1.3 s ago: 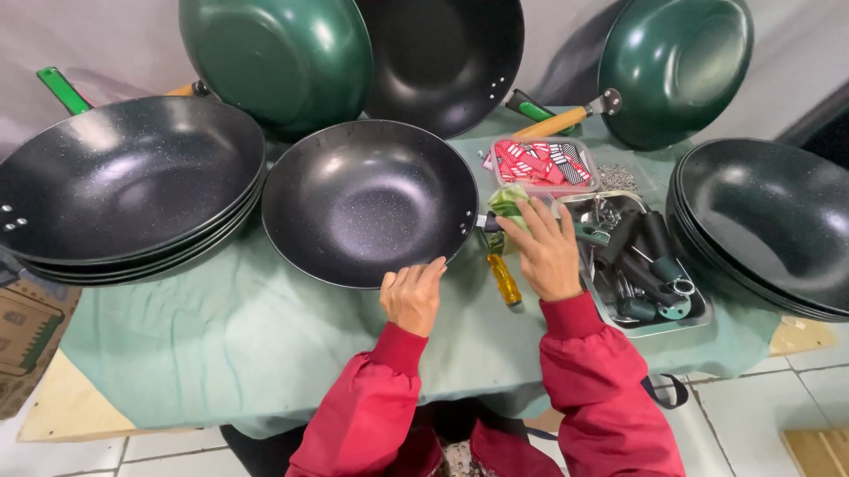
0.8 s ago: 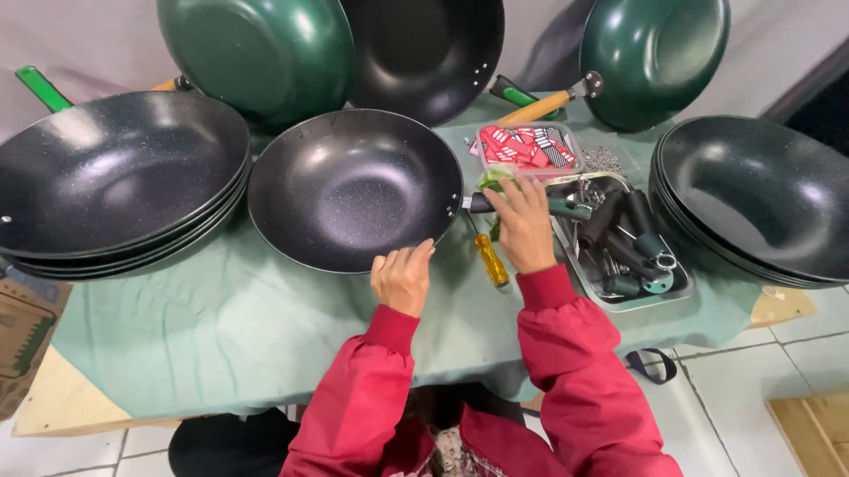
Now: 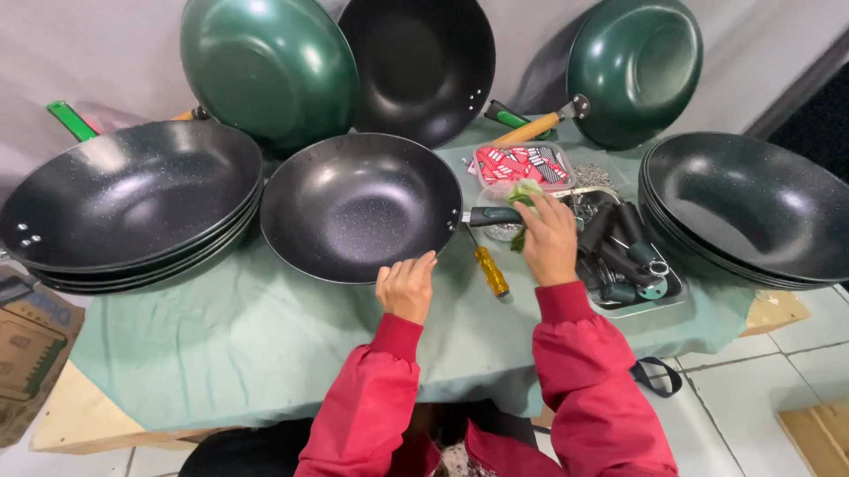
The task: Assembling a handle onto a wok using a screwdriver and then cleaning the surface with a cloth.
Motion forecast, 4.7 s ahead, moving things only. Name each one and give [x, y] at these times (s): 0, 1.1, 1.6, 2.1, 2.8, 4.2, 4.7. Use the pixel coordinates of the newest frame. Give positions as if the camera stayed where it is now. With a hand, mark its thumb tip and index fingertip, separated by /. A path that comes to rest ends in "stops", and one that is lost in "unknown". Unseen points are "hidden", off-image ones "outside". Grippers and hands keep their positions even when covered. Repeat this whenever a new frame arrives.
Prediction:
light green cloth: [525, 199] [478, 190] [502, 189] [536, 191] [504, 186] [489, 191] [547, 185]
right hand: [535, 221]/[516, 204] [466, 215]/[468, 204] [491, 204]/[493, 198] [530, 202]/[528, 195] [485, 198]/[496, 197] [473, 207]/[479, 202] [523, 214]/[534, 199]

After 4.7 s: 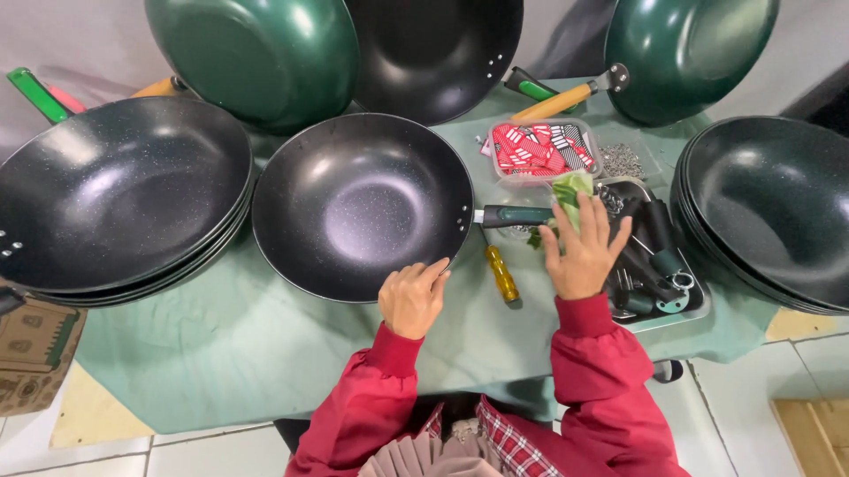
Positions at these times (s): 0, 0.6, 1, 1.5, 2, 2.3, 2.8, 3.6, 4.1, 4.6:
light green cloth: [570, 195] [574, 198] [526, 198] [485, 194] [568, 196] [512, 200] [513, 189] [487, 198] [550, 192] [482, 259]
right hand: [541, 225]/[555, 208] [543, 227]/[556, 210] [503, 238]/[514, 217] [472, 224]/[474, 212] [553, 216]/[555, 208] [501, 232]/[502, 222] [499, 213]/[503, 205] [489, 229]/[486, 206] [554, 223]/[548, 203] [504, 286]/[483, 268]

